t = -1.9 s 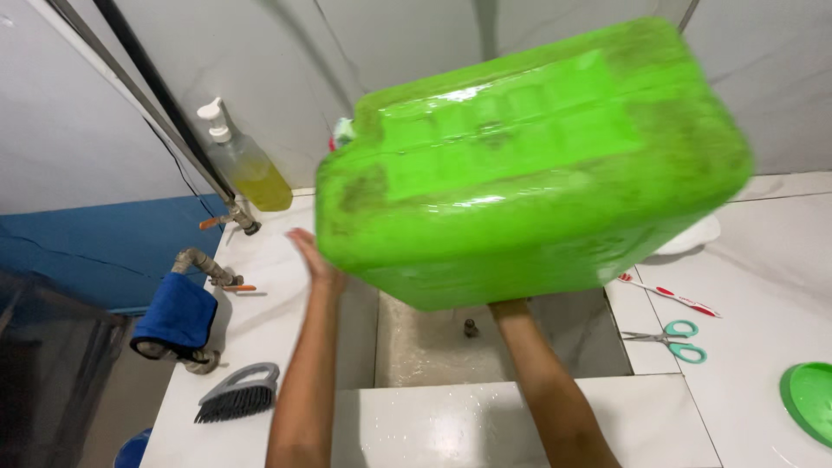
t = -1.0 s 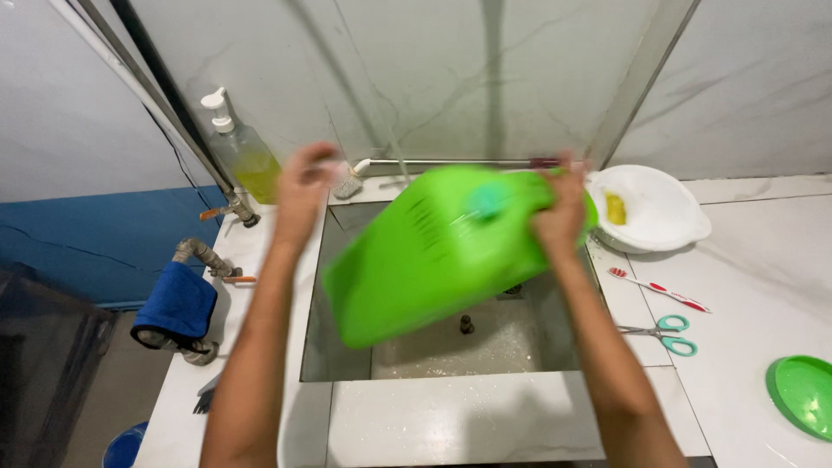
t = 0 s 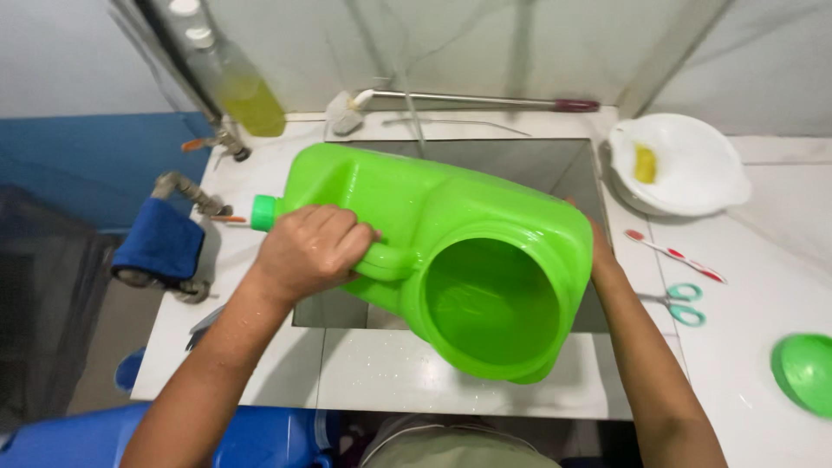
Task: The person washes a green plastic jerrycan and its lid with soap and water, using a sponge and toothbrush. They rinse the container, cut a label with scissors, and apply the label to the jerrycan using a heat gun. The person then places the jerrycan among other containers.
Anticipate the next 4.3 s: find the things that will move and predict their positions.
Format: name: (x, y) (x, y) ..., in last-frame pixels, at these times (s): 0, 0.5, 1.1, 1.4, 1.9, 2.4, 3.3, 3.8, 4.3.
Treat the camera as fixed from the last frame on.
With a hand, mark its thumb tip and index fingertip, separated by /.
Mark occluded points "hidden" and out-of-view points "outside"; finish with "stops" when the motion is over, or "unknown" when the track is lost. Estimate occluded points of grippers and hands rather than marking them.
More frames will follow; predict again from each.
green plastic jerrycan: (435, 254) (617, 242) outside outside outside outside stops
round green lid: (806, 373) (806, 373) (806, 373) (806, 373) (806, 373) (806, 373) (410, 177) (407, 128) (446, 132)
left hand: (368, 240)/(352, 243) (593, 182)/(614, 165) outside outside outside (595, 275)/(619, 273) (424, 167)/(423, 166) (424, 143)/(428, 141) (283, 133)/(266, 108)
right hand: (545, 219)/(545, 212) (779, 334)/(754, 315) outside outside outside (740, 416)/(760, 398) (423, 121)/(413, 127) (407, 119)/(402, 116) (445, 167)/(432, 158)

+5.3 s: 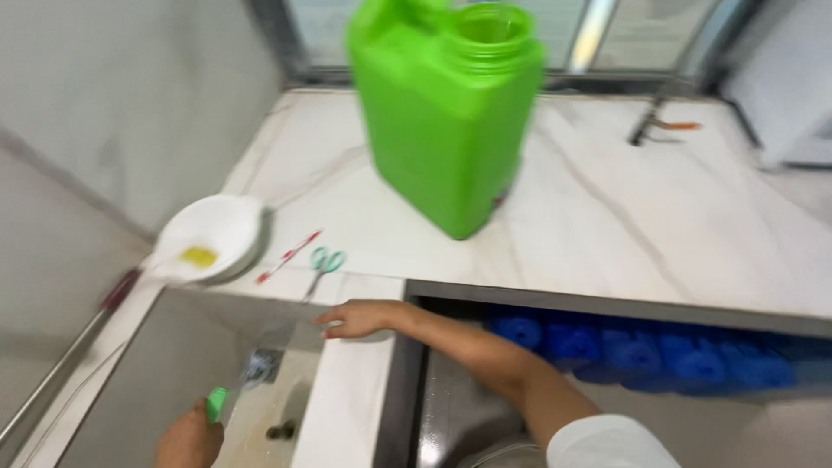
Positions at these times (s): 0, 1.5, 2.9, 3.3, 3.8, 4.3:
round green lid: (216, 404) (638, 197) (677, 206) (682, 211) (711, 190) (690, 199)
large printed shrink-seal band: hidden hidden outside outside (782, 144) (737, 155)
left hand: (233, 414)/(220, 390) (657, 174)/(659, 187) (711, 174)/(712, 183) (720, 180)/(724, 188) (747, 161)/(759, 162) (727, 149)/(738, 159)
right hand: (335, 338)/(321, 321) outside outside outside (806, 157)/(790, 149) (747, 177)/(739, 157)

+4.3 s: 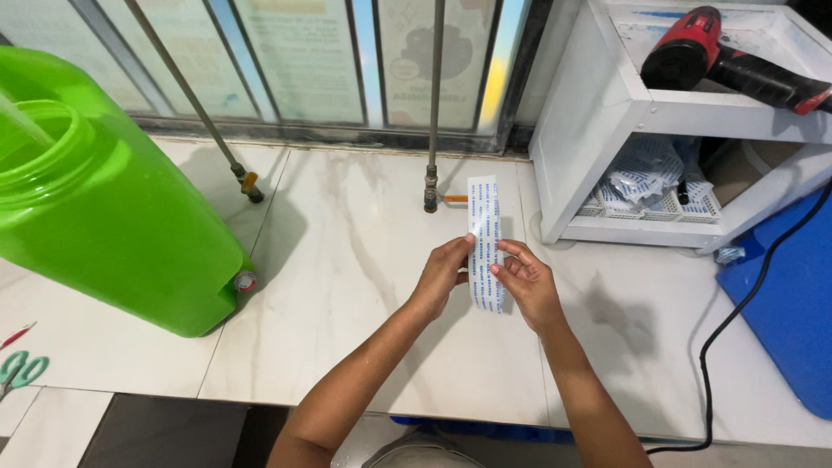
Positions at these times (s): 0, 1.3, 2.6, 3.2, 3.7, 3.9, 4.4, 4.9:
round green lid: (484, 270) (487, 261) (436, 207) (404, 190) (386, 188) (389, 186) (402, 179) (405, 179)
large printed shrink-seal band: (485, 244) (489, 248) (436, 205) (403, 187) (384, 185) (388, 183) (400, 176) (405, 176)
red and black heat gun: (689, 47) (689, 47) (738, 16) (560, 286) (519, 298) (524, 300) (532, 302) (539, 298)
left hand: (470, 240)/(486, 249) (479, 253)/(491, 237) (427, 193)/(438, 184) (395, 177)/(401, 172) (378, 177)/(382, 167) (382, 176)/(386, 166) (395, 171)/(399, 163) (401, 172)/(403, 163)
right hand: (494, 269)/(493, 244) (511, 242)/(503, 221) (686, 70)/(702, 55) (534, 327)/(527, 308) (492, 343)/(489, 324) (495, 343)/(492, 324) (502, 342)/(499, 324) (506, 338)/(503, 318)

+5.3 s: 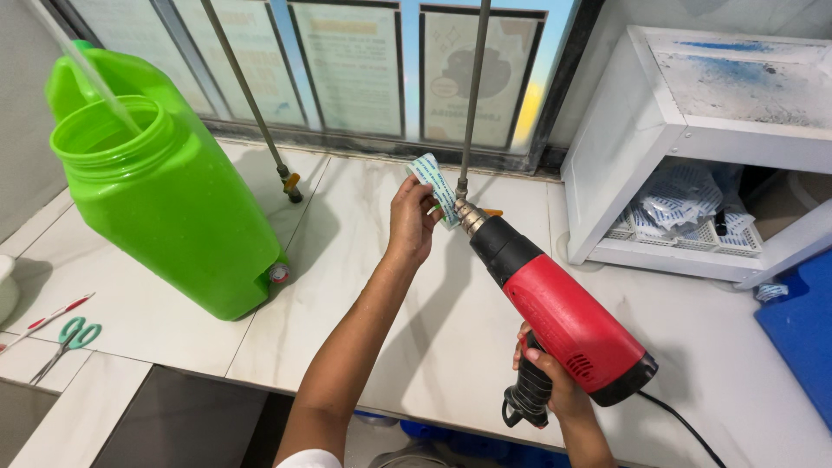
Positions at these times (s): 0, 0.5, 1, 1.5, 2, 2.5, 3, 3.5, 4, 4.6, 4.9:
round green lid: (434, 191) (433, 188) (437, 188) (419, 186) (415, 195) (430, 208) (424, 195) (400, 193) (392, 187) (429, 171) (439, 178)
large printed shrink-seal band: (434, 189) (432, 186) (436, 190) (417, 190) (412, 195) (427, 208) (424, 195) (402, 181) (395, 176) (432, 170) (441, 175)
red and black heat gun: (563, 312) (559, 323) (565, 326) (576, 303) (581, 285) (586, 266) (579, 280) (547, 303) (519, 307) (571, 310) (582, 305)
left hand: (427, 185)/(434, 172) (400, 181)/(419, 175) (399, 173)/(411, 173) (377, 182)/(384, 175) (373, 192)/(385, 174) (395, 201)/(409, 188) (393, 187)/(420, 177) (377, 195)/(395, 174) (369, 187)/(386, 166) (448, 222)/(457, 205) (443, 227)/(460, 210)
right hand: (528, 352)/(524, 333) (524, 361)/(522, 343) (533, 365)/(525, 347) (555, 345)/(536, 332) (566, 326)/(542, 317) (574, 311)/(543, 303) (556, 331)/(536, 319) (520, 343)/(517, 322) (501, 348)/(502, 336) (547, 351)/(543, 330) (559, 343)/(553, 321)

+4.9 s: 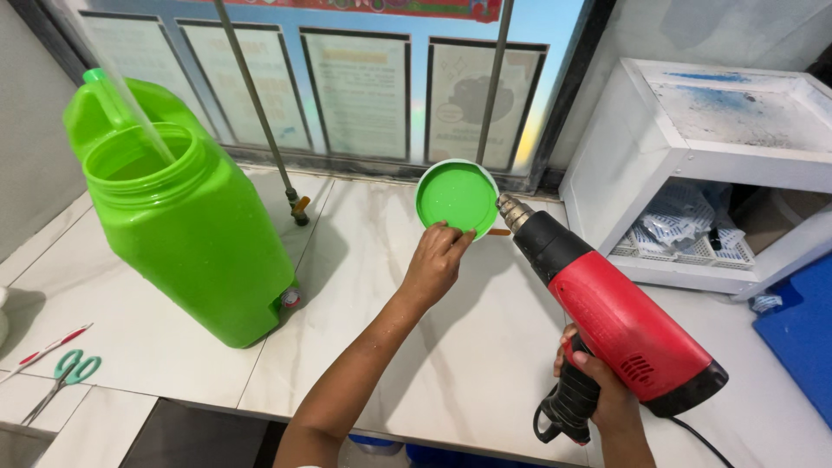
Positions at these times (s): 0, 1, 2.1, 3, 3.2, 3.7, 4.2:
round green lid: (458, 200) (379, 237) (336, 292) stops
large printed shrink-seal band: (459, 198) (377, 237) (334, 293) stops
red and black heat gun: (611, 319) (556, 300) outside outside outside outside outside
left hand: (456, 247)/(473, 231) (349, 257)/(356, 246) (653, 247)/(659, 240) (664, 235)/(662, 229) (672, 234)/(673, 231) (665, 251)/(665, 230) (662, 264)/(644, 243)
right hand: (578, 357)/(569, 336) (560, 339)/(534, 331) outside outside outside outside outside

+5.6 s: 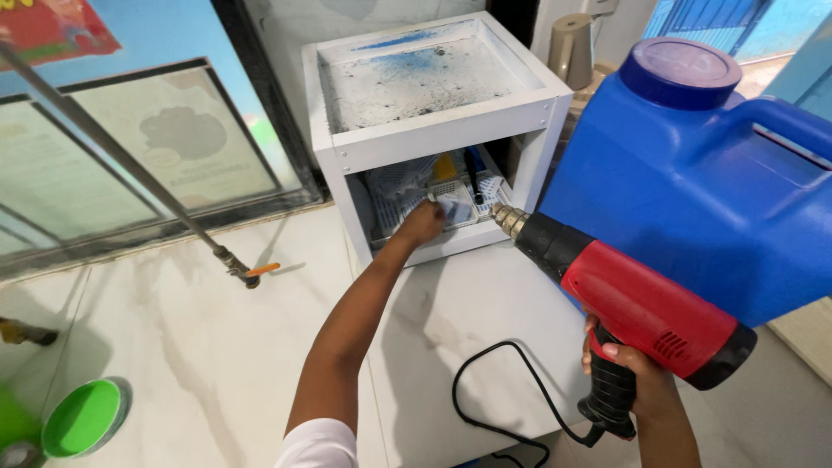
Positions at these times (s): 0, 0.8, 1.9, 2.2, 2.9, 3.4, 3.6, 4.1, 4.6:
red and black heat gun: (634, 299) (310, 247) outside outside outside outside outside outside outside
small printed shrink-seal sleeve: (446, 211) outside outside outside outside outside outside outside outside
left hand: (445, 221)/(444, 214) outside outside outside outside outside outside outside outside
right hand: (606, 347)/(592, 319) (313, 309)/(292, 291) outside outside outside outside outside outside outside

